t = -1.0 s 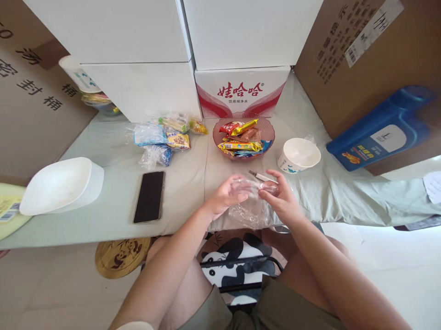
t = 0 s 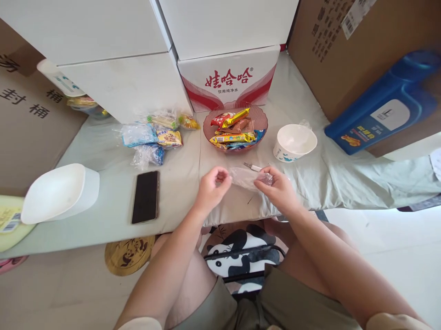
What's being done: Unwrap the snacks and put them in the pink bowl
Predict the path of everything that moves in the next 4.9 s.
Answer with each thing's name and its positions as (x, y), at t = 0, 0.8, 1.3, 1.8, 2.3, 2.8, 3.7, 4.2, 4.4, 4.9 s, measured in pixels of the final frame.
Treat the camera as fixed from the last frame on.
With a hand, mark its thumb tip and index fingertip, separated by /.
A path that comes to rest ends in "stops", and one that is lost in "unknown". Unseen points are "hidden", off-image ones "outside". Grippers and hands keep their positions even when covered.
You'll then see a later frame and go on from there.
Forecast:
clear plastic wrap: (245, 178) (256, 157) (282, 145) (307, 134) stops
clear plastic wrap: (138, 134) (138, 134) (138, 134) (138, 134) (146, 133) (117, 119) (246, 182) (232, 170) (231, 167) (232, 180)
blue snack packets: (139, 135) (139, 135) (139, 135) (139, 135) (148, 133) (117, 119) (243, 179) (227, 168) (226, 165) (230, 180)
white utility knife: (256, 169) (256, 169) (256, 169) (256, 169) (256, 169) (256, 169) (257, 160) (248, 172) (244, 177) (270, 162)
left hand: (235, 180)/(231, 174) (257, 156)/(252, 158) (309, 152)/(306, 153) (238, 140)/(239, 142) (157, 143)/(146, 132) (108, 118)/(122, 119) (237, 174)/(249, 182) (233, 176)/(225, 166) (229, 173)/(221, 163) (235, 187)/(229, 173)
right hand: (252, 183)/(258, 177) (238, 196)/(236, 197) (242, 196)/(240, 200) (238, 195)/(238, 199) (236, 193)/(237, 198) (242, 186)/(238, 188) (247, 173)/(247, 169) unknown

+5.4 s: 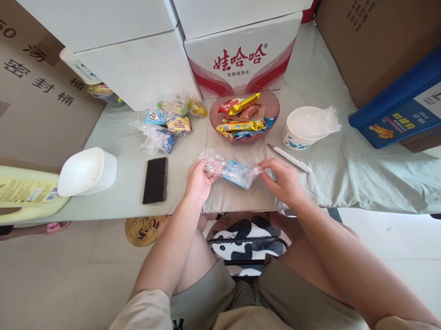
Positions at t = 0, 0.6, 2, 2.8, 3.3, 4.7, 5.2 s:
clear plastic wrap: (229, 170) (243, 171) (217, 191) (182, 174) (167, 180) (205, 154) (203, 145)
blue snack packets: (238, 173) (236, 171) (253, 180) (265, 106) (252, 110) hidden (310, 38)
pink bowl of snacks: (244, 115) (244, 115) (244, 115) (244, 115) (244, 115) hidden (294, 57)
left hand: (209, 160)/(208, 161) (225, 176)/(226, 178) (223, 164)/(217, 175) (199, 149)/(196, 159) (195, 149)/(190, 157) (202, 149)/(196, 158) (202, 148)/(196, 159)
right hand: (264, 171)/(260, 172) (260, 173)/(255, 164) (249, 186)/(248, 177) (273, 115)/(282, 125) (258, 136)/(263, 132) unknown

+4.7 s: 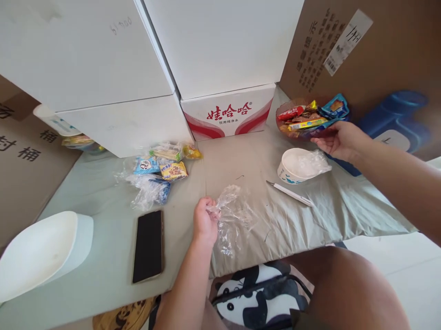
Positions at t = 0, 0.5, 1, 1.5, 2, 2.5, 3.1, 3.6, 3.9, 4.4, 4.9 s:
clear plastic wrap: (232, 218) (233, 217) (230, 234) (223, 229) (237, 217) (245, 204) (248, 224) (248, 208) (249, 210) (257, 239) (277, 273)
blue snack packets: hidden (294, 104) (255, 107) hidden hidden hidden hidden hidden hidden hidden hidden
pink bowl of snacks: hidden (282, 115) (252, 115) hidden hidden hidden hidden hidden hidden hidden hidden
left hand: (213, 200)/(206, 211) (212, 199)/(206, 211) (212, 209)/(207, 219) (204, 214)/(204, 205) (220, 219)/(224, 216) (230, 206)/(208, 184) (220, 217)/(206, 200) (214, 217)/(212, 211) (212, 216)/(211, 212) (207, 214)/(202, 221) (238, 222)/(233, 222)

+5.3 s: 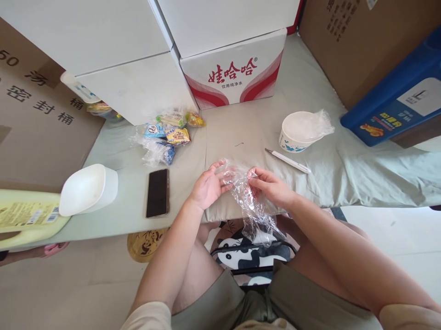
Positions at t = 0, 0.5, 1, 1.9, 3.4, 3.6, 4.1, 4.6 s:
clear plastic wrap: (248, 199) (239, 193) (234, 199) (237, 200) (223, 214) (225, 207) (221, 206) (229, 194)
left hand: (216, 168)/(225, 164) (217, 173)/(227, 168) (228, 179)/(233, 177) (238, 199)/(240, 179) (237, 192)/(230, 196) (231, 190)/(228, 187) (226, 185)/(222, 177) (233, 188)/(228, 177)
right hand: (245, 181)/(249, 180) (244, 183)/(249, 185) (241, 196)/(244, 195) (243, 193)/(245, 196) (237, 200)/(238, 204) (241, 194)/(239, 189) (234, 197)/(234, 188) (245, 184)/(247, 181)

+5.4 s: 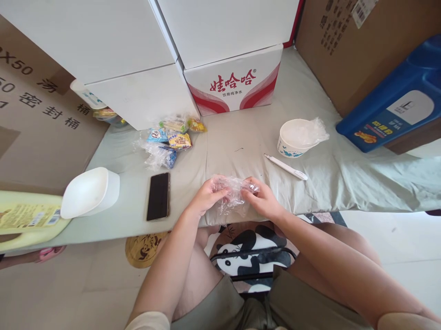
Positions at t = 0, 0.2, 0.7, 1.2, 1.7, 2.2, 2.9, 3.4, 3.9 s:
clear plastic wrap: (232, 192) (233, 193) (234, 193) (233, 194) (237, 188) (244, 175) (254, 156) (306, 130) hidden
left hand: (233, 190)/(228, 182) (234, 191)/(229, 183) (236, 193)/(231, 185) (234, 190)/(229, 185) (226, 187)/(222, 182) (223, 179)/(214, 171) (258, 159)/(244, 158) (290, 140)/(297, 135) (303, 128)/(299, 128)
right hand: (241, 191)/(242, 191) (240, 193)/(242, 191) (240, 194)/(241, 194) (241, 193)/(241, 194) (252, 180)/(251, 179) (251, 179)/(257, 167) (255, 180)/(250, 183) (254, 186)/(248, 186) (255, 186)/(251, 189)

